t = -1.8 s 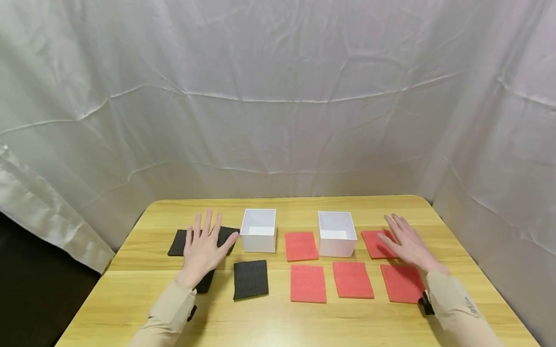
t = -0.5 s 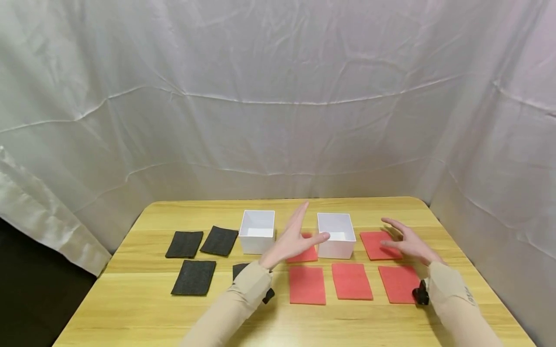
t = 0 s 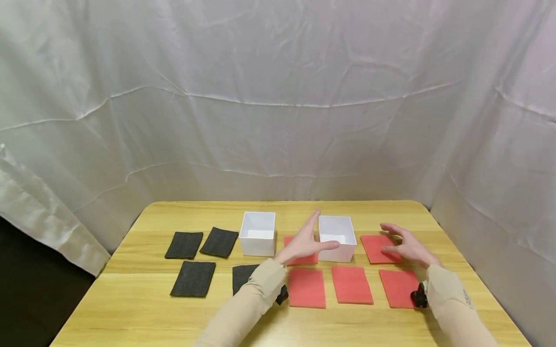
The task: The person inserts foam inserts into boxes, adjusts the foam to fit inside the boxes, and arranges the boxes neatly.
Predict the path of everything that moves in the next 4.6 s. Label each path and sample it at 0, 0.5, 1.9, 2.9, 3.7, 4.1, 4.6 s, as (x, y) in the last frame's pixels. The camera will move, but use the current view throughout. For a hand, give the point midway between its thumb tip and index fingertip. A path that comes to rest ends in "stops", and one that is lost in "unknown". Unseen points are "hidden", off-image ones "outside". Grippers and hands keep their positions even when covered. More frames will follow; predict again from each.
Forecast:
red foam square: (380, 249) (380, 249) (381, 240) (364, 223) (344, 226) (339, 227) (339, 229)
right hand: (381, 237) (382, 241) (385, 231) (371, 212) (349, 214) (344, 216) (342, 218)

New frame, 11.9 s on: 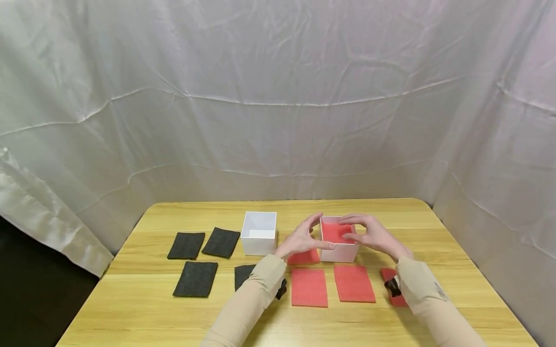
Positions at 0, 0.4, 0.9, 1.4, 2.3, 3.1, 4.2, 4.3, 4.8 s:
red foam square: (396, 288) (396, 288) (396, 288) (396, 288) (396, 288) (406, 287) (405, 286) (404, 285) (398, 273)
right hand: (342, 231) (354, 228) (377, 242) (393, 260) (397, 269) (399, 274) (401, 273) (401, 272) (399, 258)

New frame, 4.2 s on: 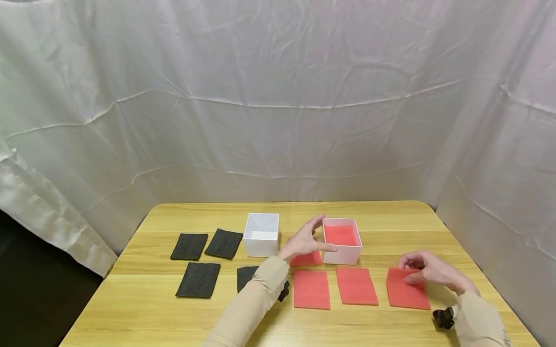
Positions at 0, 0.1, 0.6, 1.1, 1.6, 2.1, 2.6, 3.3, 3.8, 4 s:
red foam square: (408, 288) (407, 287) (401, 274) (397, 250) (386, 233) (369, 227) (353, 227) (345, 230) stops
right hand: (404, 276) (404, 274) (402, 261) (400, 235) (391, 219) (374, 213) (356, 212) (346, 216) (343, 219) (342, 220)

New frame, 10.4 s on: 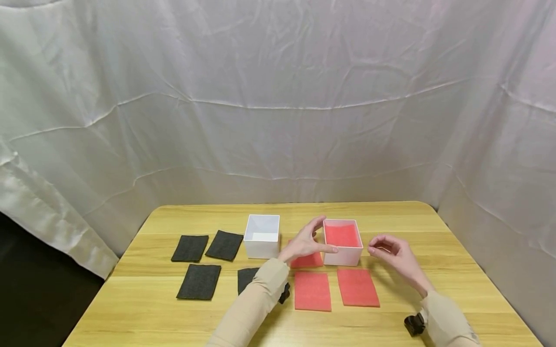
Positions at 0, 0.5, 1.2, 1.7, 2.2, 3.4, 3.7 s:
red foam square: (358, 287) (358, 287) (358, 288) (358, 285) (359, 284) (366, 255) (364, 245)
right hand: (371, 248) (364, 270) (363, 278) (367, 278) (369, 277) (375, 246) (374, 236)

